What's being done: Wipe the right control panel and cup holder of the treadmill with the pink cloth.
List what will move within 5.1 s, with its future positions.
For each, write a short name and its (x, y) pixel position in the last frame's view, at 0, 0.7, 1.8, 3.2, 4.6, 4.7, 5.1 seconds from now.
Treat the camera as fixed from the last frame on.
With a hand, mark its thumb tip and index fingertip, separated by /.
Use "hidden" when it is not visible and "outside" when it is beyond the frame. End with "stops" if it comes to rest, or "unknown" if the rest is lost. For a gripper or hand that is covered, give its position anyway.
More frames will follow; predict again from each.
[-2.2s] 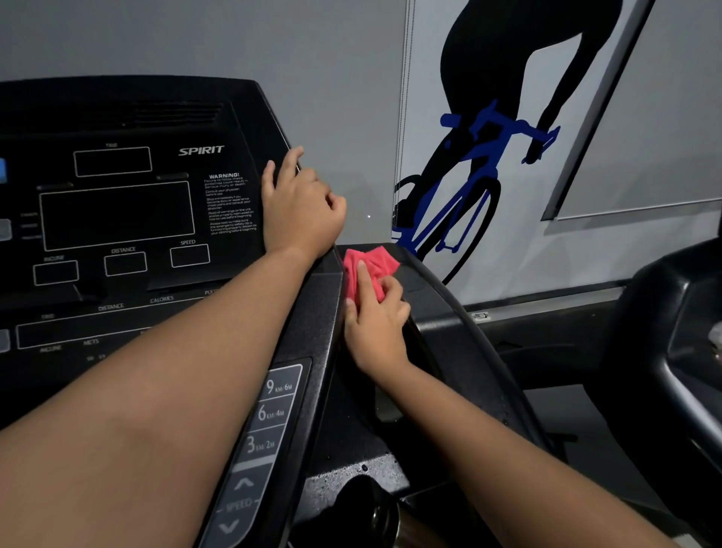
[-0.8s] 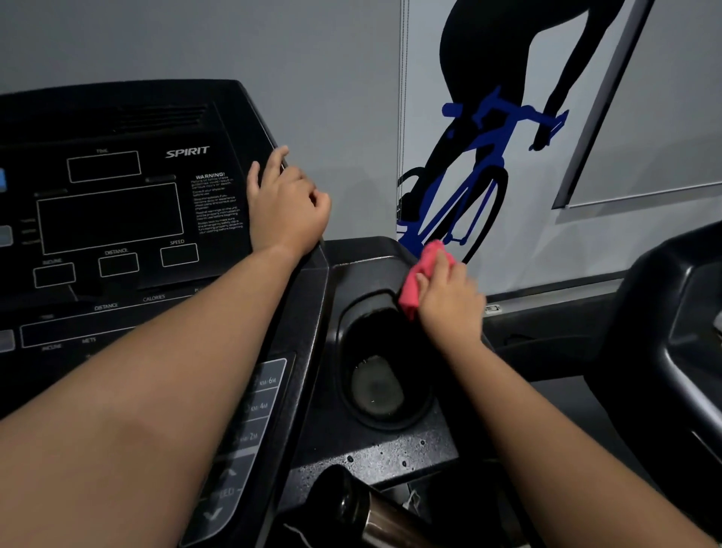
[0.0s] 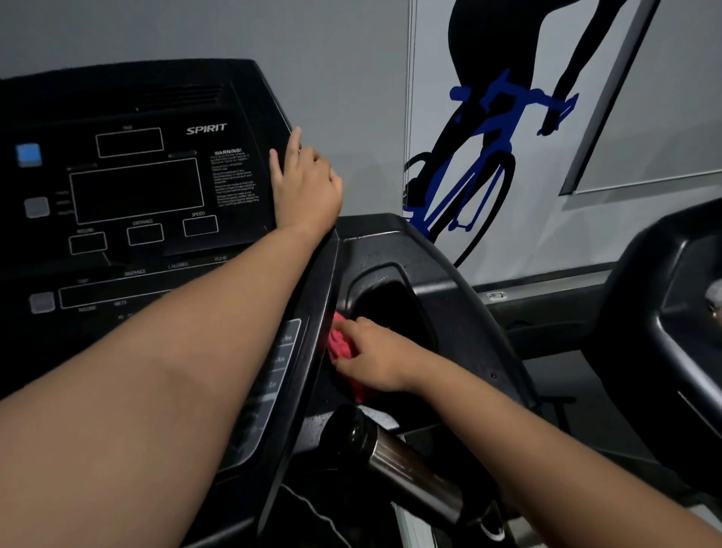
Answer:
pink cloth: (341, 345) (339, 329) (338, 394) (321, 407) (335, 354) (329, 347) (398, 377)
left hand: (326, 170)/(321, 169) (339, 243)/(337, 208) (339, 243)/(336, 219) stops
right hand: (331, 360)/(330, 329) (330, 329)/(341, 293) (332, 404)/(314, 402) (345, 437)/(334, 441) (330, 326)/(340, 313) (322, 356)/(331, 323) (395, 394)/(393, 366)

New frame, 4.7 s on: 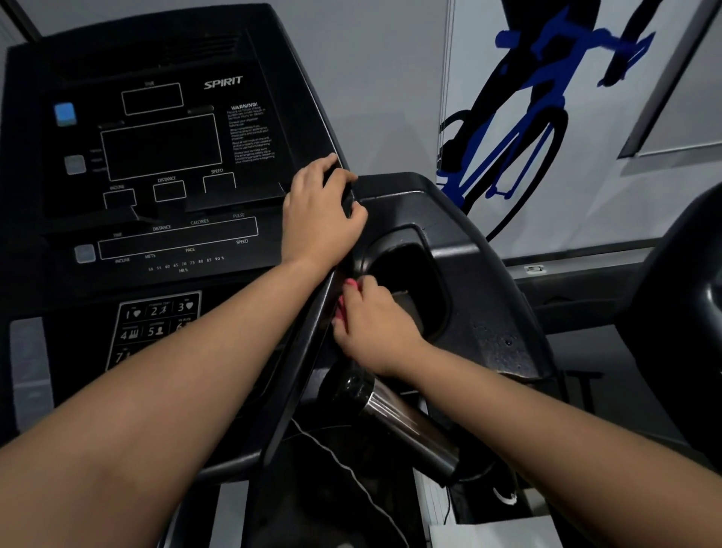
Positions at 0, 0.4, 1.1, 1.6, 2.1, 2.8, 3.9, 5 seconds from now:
pink cloth: (343, 305) (409, 338) (437, 325) (470, 330) (431, 340) (462, 327) (534, 343) (517, 343)
right hand: (335, 313)/(346, 283) (404, 353)/(405, 328) (437, 332)/(443, 315) (462, 332)/(467, 311) (428, 349)/(430, 326) (458, 331)/(464, 309) (530, 299)/(521, 339) (518, 313)/(534, 314)

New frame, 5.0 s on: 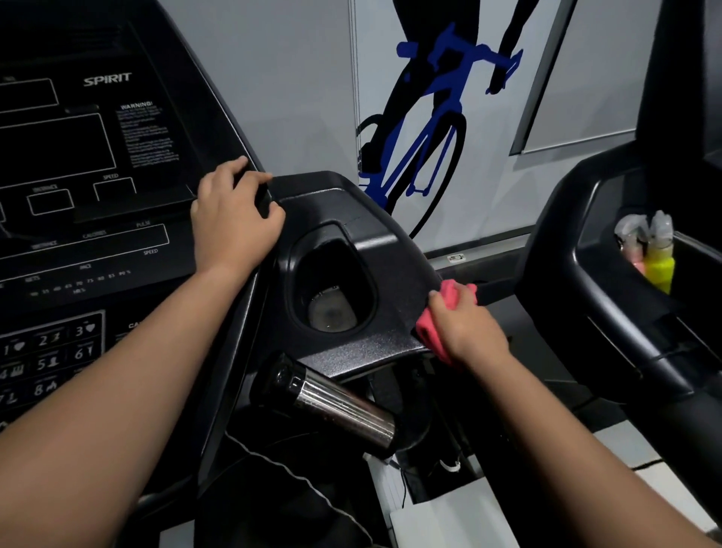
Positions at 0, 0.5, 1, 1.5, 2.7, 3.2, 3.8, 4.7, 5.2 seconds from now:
pink cloth: (438, 319) (379, 269) (326, 192) (317, 201) (308, 190) (344, 209) (404, 289) (310, 195) (297, 270)
left hand: (273, 201)/(265, 175) (272, 203)/(265, 174) (274, 204)/(268, 181) (275, 201)/(268, 180) (263, 195)/(267, 184) stops
right hand: (435, 292)/(449, 291) (360, 266)/(369, 229) (309, 188)/(323, 170) (303, 198)/(306, 182) (289, 211)/(291, 196) (337, 193)/(345, 170) (393, 272)/(410, 244) (286, 196)/(296, 166) (272, 287)/(280, 245)

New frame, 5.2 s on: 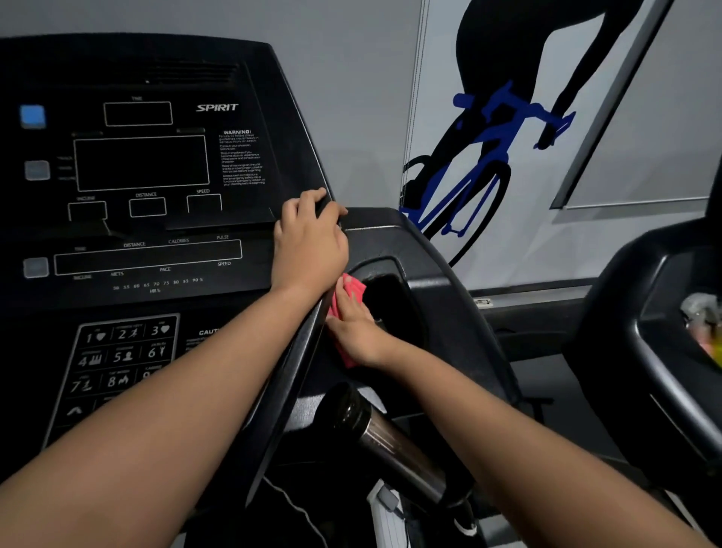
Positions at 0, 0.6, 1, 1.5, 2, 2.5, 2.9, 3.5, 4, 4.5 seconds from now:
pink cloth: (350, 299) (346, 360) (344, 373) (440, 338) (432, 274) (391, 249) (387, 241) (436, 236) (417, 236) (350, 310)
right hand: (325, 313)/(337, 273) (335, 389)/(319, 389) (331, 408)/(314, 402) (422, 364)/(401, 337) (424, 295)/(410, 274) (365, 277)/(351, 243) (349, 256)/(358, 219) (438, 235)/(444, 235) (407, 242)/(421, 223) (340, 310)/(342, 310)

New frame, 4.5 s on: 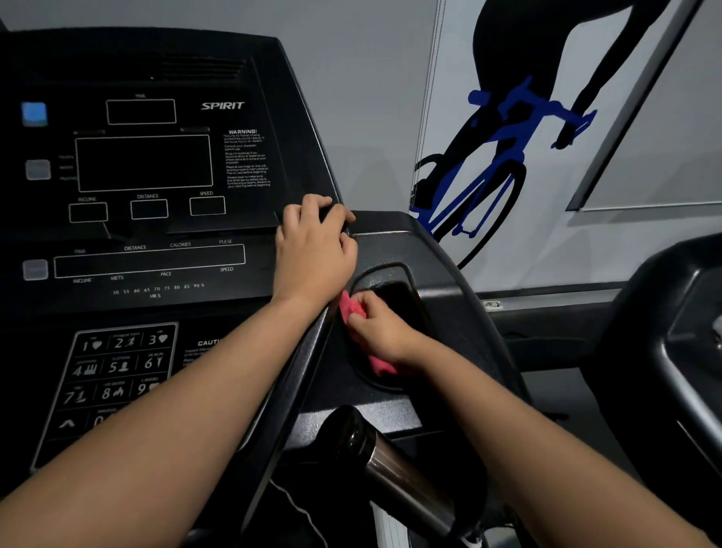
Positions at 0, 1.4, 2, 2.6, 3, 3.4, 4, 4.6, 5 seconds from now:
pink cloth: (357, 319) (398, 251) (387, 246) (477, 311) (420, 250) (383, 242) (454, 290) (375, 254) (394, 264)
right hand: (347, 318)/(349, 319) (390, 252)/(391, 219) (377, 269)/(384, 232) (479, 332)/(485, 327) (423, 223)/(440, 207) (348, 270)/(364, 230) (452, 289)/(472, 282) (370, 298)/(359, 262) (392, 294)/(380, 264)

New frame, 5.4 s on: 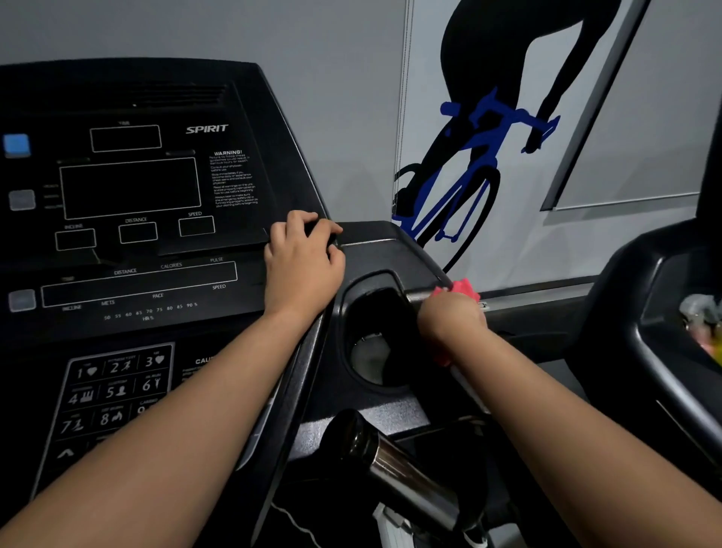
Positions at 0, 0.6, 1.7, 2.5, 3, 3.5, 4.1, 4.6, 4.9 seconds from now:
pink cloth: (457, 296) (372, 228) (379, 257) (390, 241) (372, 301) (353, 284) (382, 238) (411, 240) (400, 226)
right hand: (431, 320)/(443, 315) (358, 249)/(364, 217) (370, 238)/(381, 236) (391, 235)/(400, 217) (371, 289)/(370, 274) (358, 294)/(367, 274) (383, 241)/(394, 220) (411, 233)/(410, 226) (400, 234)/(411, 225)

